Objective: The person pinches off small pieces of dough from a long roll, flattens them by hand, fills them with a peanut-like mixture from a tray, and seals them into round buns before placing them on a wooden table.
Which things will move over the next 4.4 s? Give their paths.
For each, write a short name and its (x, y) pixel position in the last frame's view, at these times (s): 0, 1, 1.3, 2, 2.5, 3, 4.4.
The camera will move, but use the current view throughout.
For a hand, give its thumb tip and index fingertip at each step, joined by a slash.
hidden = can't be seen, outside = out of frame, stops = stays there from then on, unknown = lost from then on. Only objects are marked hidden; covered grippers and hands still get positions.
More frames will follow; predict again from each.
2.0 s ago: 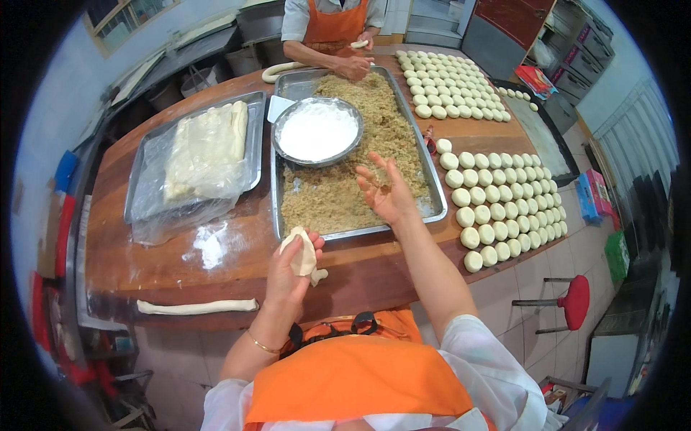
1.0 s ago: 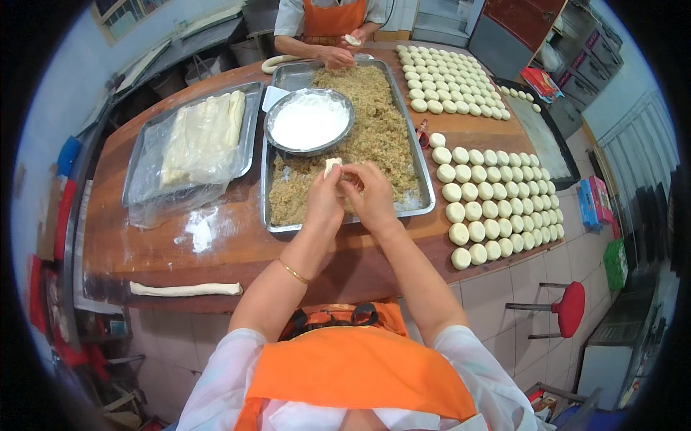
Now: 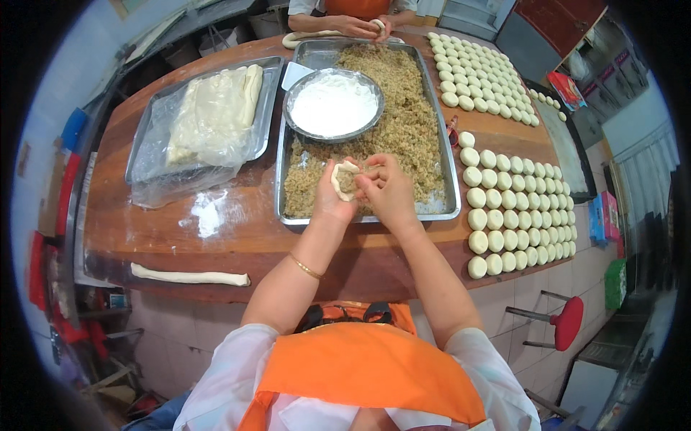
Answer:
round filled dough bun: (345, 180) (334, 193) (336, 194) (301, 214) (272, 223) (242, 235) (245, 240)
left hand: (328, 160)/(347, 160) (320, 171)/(332, 174) (319, 171)/(334, 175) (290, 187)/(307, 185) (257, 207)/(287, 200) (239, 224)/(279, 212) (234, 242)/(260, 207)
right hand: (360, 179)/(365, 173) (358, 178)/(357, 158) (334, 191)/(330, 167) (300, 223)/(282, 189) (250, 222)/(251, 192) (221, 231)/(228, 212) (248, 217)/(240, 226)

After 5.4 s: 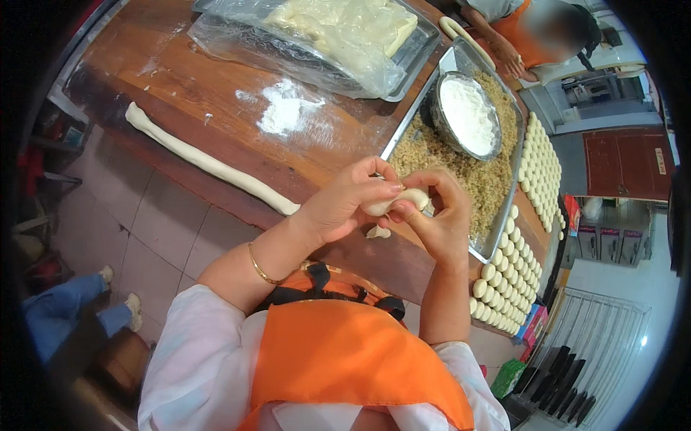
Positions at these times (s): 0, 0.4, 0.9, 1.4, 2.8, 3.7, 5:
round filled dough bun: (395, 201) (311, 157) (297, 154) (294, 165) (298, 165) (409, 204) (519, 221)
small dough scrap: (429, 209) (377, 226) (379, 226) (366, 232) (380, 232) hidden hidden
left hand: (395, 182)/(393, 182) (321, 157)/(317, 147) (318, 151)/(316, 156) (303, 130)/(308, 127) (313, 129)/(307, 108) (407, 184)/(420, 186) (425, 184)/(425, 181)
right hand: (394, 202)/(405, 187) (358, 214)/(362, 186) (370, 218)/(368, 205) (384, 225)/(382, 216) (371, 232)/(366, 221) (413, 224)/(434, 190) (545, 216)/(544, 211)

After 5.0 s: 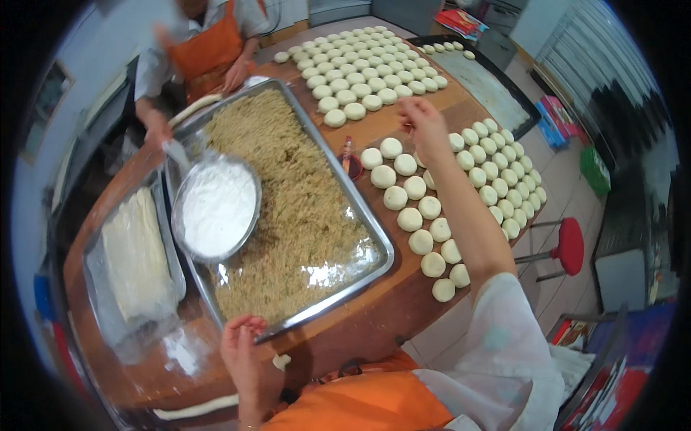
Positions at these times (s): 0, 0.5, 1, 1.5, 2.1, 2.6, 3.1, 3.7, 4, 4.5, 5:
long dough roll: (202, 408) (201, 410) (198, 409) (191, 413) (201, 408) (193, 417) (194, 416) (212, 401) (216, 401) (222, 397) (222, 397)
dough piece shaped into a wrapper: hidden hidden hidden (232, 368) (236, 373) (256, 372) stops
left hand: (243, 325)/(247, 314) (232, 405)/(216, 391) (230, 396)/(222, 392) (224, 387)/(213, 380) (229, 379)/(218, 377) (256, 392)/(252, 385) (166, 416)/(159, 416) (166, 400)/(164, 400) (155, 393)/(153, 394) (146, 388)/(143, 382) (151, 391)/(147, 388)
right hand: (395, 109)/(391, 103) (257, 385)/(247, 384) (226, 398)/(220, 387) (233, 383)/(225, 379) (260, 386)/(234, 387) (265, 380)/(248, 382) (232, 406)/(209, 405) (256, 397)/(236, 392) (258, 395)/(238, 393) (265, 385)/(251, 387) (267, 386)/(255, 389)

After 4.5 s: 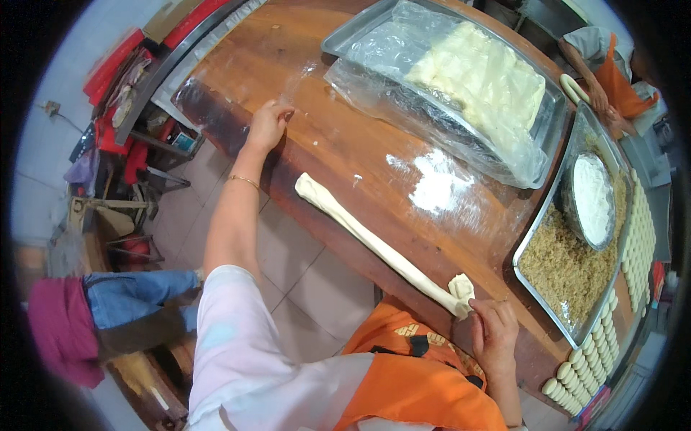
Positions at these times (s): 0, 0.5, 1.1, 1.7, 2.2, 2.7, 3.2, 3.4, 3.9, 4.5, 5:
dough piece shaped into a wrapper: (461, 287) (461, 287) (461, 287) (461, 287) (461, 287) (461, 287) (458, 292) (462, 270) (466, 260) (466, 244) (422, 169)
left hand: (283, 115)/(290, 109) (282, 124)/(283, 118) (403, 236)/(411, 231) (466, 291)/(475, 291) (490, 255)/(492, 244) (494, 264)/(508, 235) (457, 284)/(471, 271) (460, 261)/(464, 253) (506, 228)/(517, 201) (462, 225)/(459, 222) (411, 163)/(401, 162)
right hand: (479, 316)/(476, 306) (477, 318)/(471, 309) (485, 322)/(486, 312) (495, 336)/(497, 329) (504, 338)/(508, 331) (517, 345)/(521, 337) (513, 349)/(517, 343) (503, 348)/(508, 342) (495, 348)/(497, 343) (487, 347)/(488, 338) (485, 343)/(484, 336)

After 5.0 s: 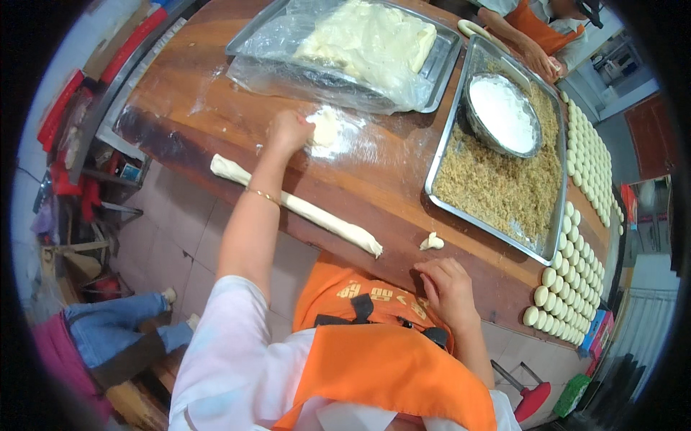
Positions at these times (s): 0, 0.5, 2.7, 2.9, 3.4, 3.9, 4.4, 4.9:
dough piece shaped into a wrapper: (323, 130) (367, 152) (435, 219) (457, 204) (478, 195) (481, 195) (448, 171) (467, 180)
left hand: (311, 127)/(303, 130) (353, 131)/(365, 128) (436, 196)/(443, 196) (457, 183)/(462, 186) (465, 165)/(473, 170) (481, 166)/(488, 171) (441, 143)/(456, 151) (462, 150)/(471, 163)
right hand: (425, 276)/(421, 267) (492, 181)/(500, 171) (526, 167)/(507, 177) (504, 167)/(499, 172) (495, 193)/(503, 176) (488, 185)/(490, 179) (499, 176)/(508, 164) (465, 178)/(473, 156)

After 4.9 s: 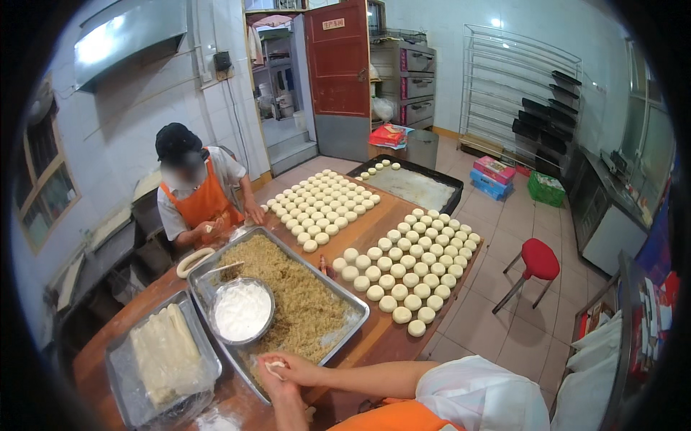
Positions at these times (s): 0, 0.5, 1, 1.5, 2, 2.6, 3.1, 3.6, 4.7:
dough piece shaped into a wrapper: (274, 369) (280, 366) (274, 374) (272, 379) (268, 380) (307, 369) (300, 374) (277, 374) (274, 376)
left hand: (255, 358)/(266, 356) (263, 363)/(269, 356) (254, 368)/(267, 362) (253, 374)/(264, 362) (251, 377)/(271, 373) (291, 360)/(279, 345) (277, 359)/(276, 346) (257, 374)/(272, 363) (257, 380)/(282, 368)
right hand: (272, 371)/(260, 355) (281, 367)/(263, 351) (276, 375)/(255, 359) (275, 405)/(245, 372) (251, 391)/(241, 374) (296, 364)/(280, 357) (300, 370)/(288, 367) (255, 383)/(246, 375) (260, 378)/(249, 382)

